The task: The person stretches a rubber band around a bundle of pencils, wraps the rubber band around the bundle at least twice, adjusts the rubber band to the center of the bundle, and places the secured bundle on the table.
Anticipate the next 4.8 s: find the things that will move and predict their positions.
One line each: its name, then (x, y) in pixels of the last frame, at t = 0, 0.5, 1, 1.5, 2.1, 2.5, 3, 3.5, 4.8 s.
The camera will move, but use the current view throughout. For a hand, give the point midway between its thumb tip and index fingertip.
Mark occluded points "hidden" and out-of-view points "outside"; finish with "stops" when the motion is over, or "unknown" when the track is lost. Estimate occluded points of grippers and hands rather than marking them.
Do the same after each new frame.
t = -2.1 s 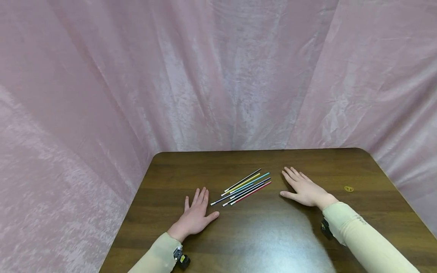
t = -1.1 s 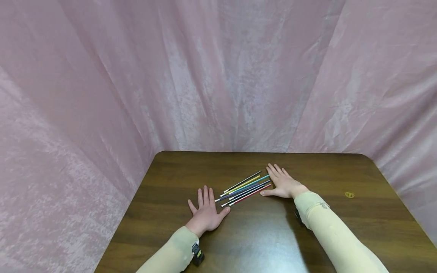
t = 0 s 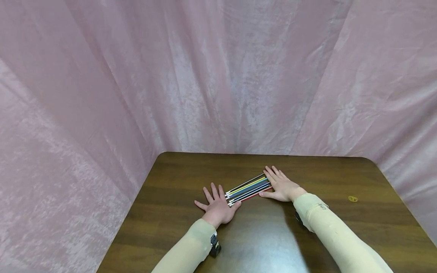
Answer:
left hand: (228, 193) (227, 194) (229, 192) (229, 192) (231, 192) (229, 193) (241, 194) (246, 197) (245, 203)
right hand: (260, 181) (260, 181) (259, 182) (261, 186) (266, 195) (266, 196) (256, 197) (254, 197) (255, 201)

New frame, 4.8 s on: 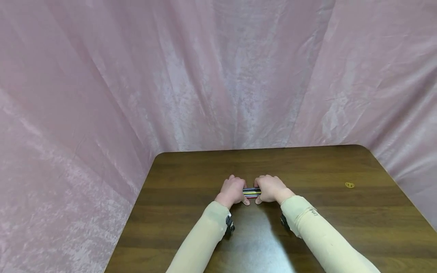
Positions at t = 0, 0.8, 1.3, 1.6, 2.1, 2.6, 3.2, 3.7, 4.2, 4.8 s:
bundle of colored pencils: (251, 193) (252, 195) (252, 195) (252, 195) (251, 196) (250, 196) (251, 190) (251, 183) stops
left hand: (245, 198) (244, 200) (244, 200) (244, 201) (244, 201) (244, 200) (244, 193) (245, 183) stops
right hand: (255, 195) (255, 199) (256, 198) (256, 198) (255, 198) (254, 199) (255, 194) (254, 185) (258, 184) (263, 182)

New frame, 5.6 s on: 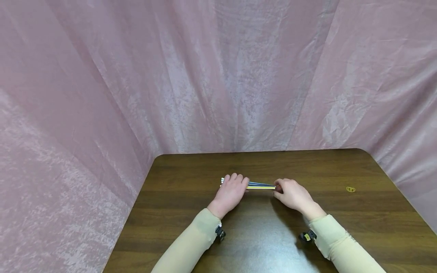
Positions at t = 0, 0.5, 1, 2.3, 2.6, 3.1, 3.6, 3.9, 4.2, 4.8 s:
bundle of colored pencils: (249, 185) (249, 185) (245, 184) (244, 185) (243, 185) (242, 185) (238, 187) (236, 189) (236, 189) (238, 191)
right hand: (270, 189) (265, 188) (267, 185) (262, 185) (262, 185) (269, 184) (312, 180) (346, 184) (352, 190) (352, 190)

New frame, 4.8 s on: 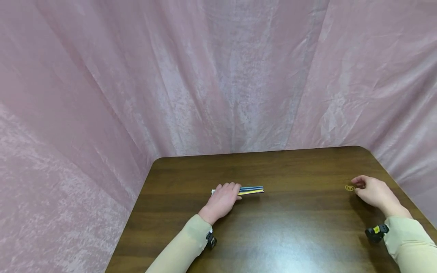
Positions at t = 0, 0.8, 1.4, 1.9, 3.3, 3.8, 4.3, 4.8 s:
bundle of colored pencils: (238, 191) (241, 192) (250, 191) (252, 189) (249, 186) (247, 183) stops
yellow rubber band: (350, 187) (333, 185) (303, 186) (283, 185) (274, 183) (267, 179) (261, 180) (262, 179)
left hand: (238, 192) (241, 194) (249, 193) (251, 191) (247, 187) (246, 185) (242, 184) (246, 184)
right hand: (351, 185) (333, 181) (299, 178) (279, 180) (270, 179) (268, 183) (262, 189) (258, 189)

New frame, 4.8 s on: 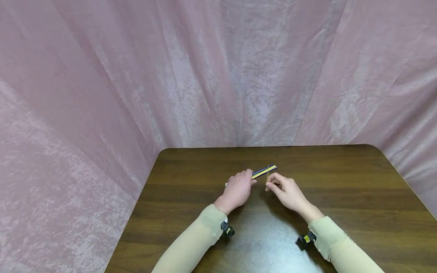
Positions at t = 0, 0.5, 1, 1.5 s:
bundle of colored pencils: (251, 176) (242, 170) (238, 166) (237, 169)
yellow rubber band: (268, 174) (251, 183) (251, 178) (253, 176)
left hand: (251, 179) (242, 173) (238, 168) (237, 170)
right hand: (264, 184) (251, 201) (260, 172) (260, 171)

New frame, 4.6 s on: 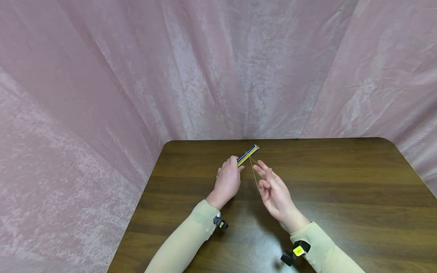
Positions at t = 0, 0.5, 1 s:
bundle of colored pencils: (238, 162) (243, 170) (247, 175)
yellow rubber band: (253, 167) (258, 172) (264, 178)
left hand: (238, 163) (242, 171) (242, 174)
right hand: (262, 164) (263, 164) (254, 177)

